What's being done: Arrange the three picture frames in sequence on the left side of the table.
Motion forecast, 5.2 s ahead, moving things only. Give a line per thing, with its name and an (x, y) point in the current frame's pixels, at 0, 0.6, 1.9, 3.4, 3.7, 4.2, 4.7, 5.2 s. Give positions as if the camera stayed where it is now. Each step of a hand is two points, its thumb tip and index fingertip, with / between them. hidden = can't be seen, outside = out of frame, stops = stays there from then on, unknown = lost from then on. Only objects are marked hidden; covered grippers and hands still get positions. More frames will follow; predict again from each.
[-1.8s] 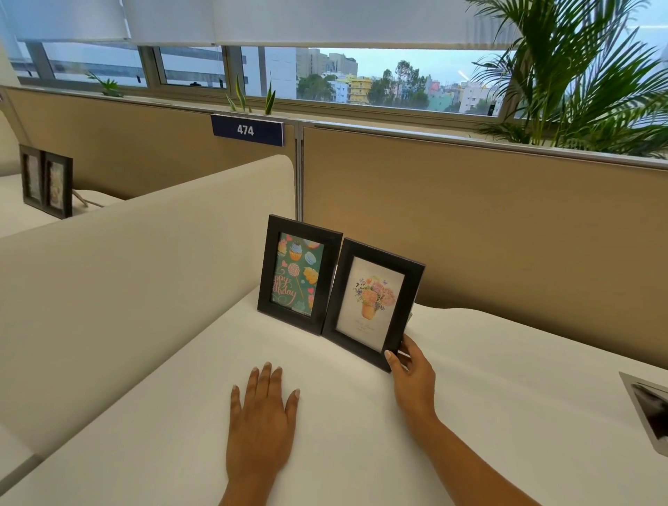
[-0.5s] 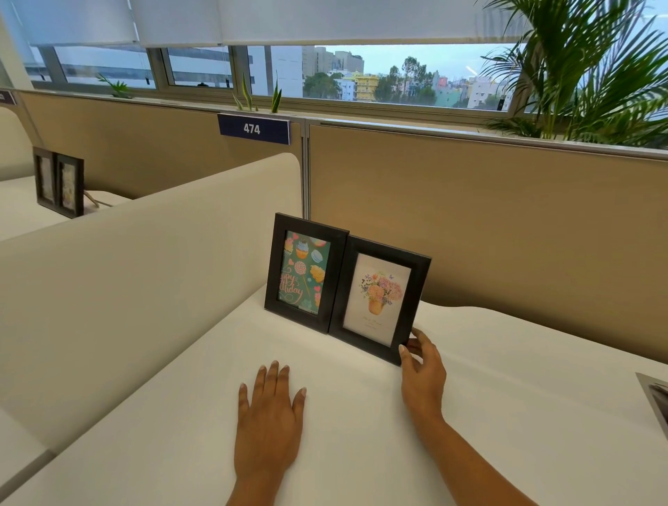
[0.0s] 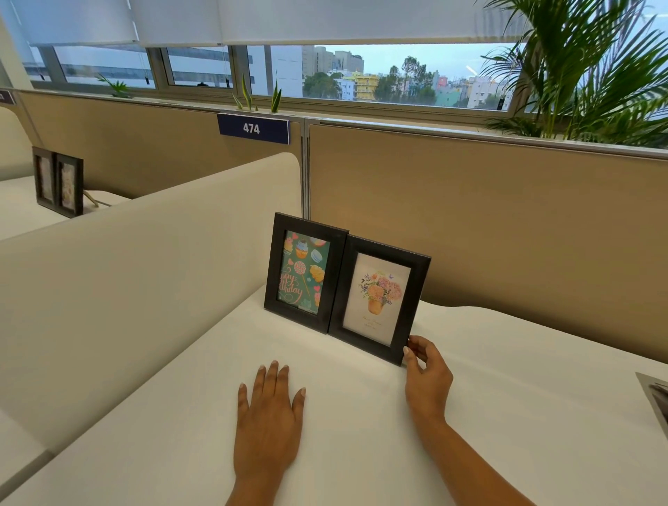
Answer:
right hand: (407, 350)/(413, 337) (405, 350)/(411, 338) (403, 378)/(416, 359) unknown

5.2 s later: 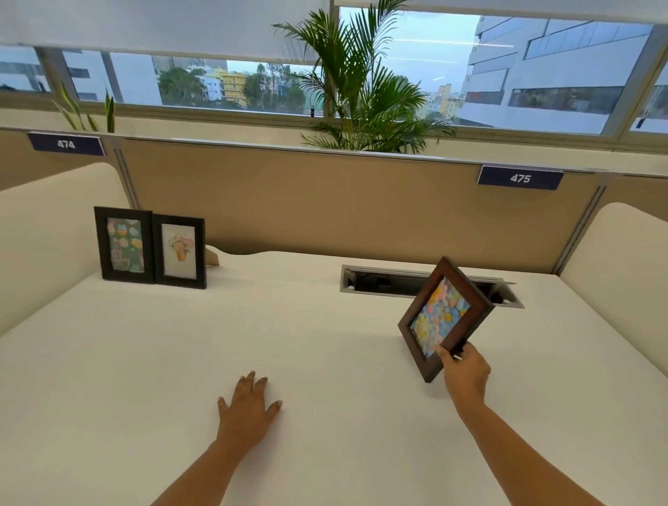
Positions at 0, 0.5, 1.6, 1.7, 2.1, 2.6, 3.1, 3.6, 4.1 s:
brown picture frame with colorful floral print: (441, 318) (315, 285) (245, 264) (246, 264) (246, 264) (243, 261) stops
left hand: (278, 395)/(263, 372) (190, 370)/(182, 352) (146, 318)/(135, 307) stops
right hand: (439, 347)/(450, 345) (326, 301)/(335, 297) (253, 275)/(262, 271) (254, 274)/(263, 269) (254, 289)/(264, 283) (253, 288)/(265, 282) (251, 286)/(263, 280) (254, 284)/(264, 276) (256, 286)/(263, 279)

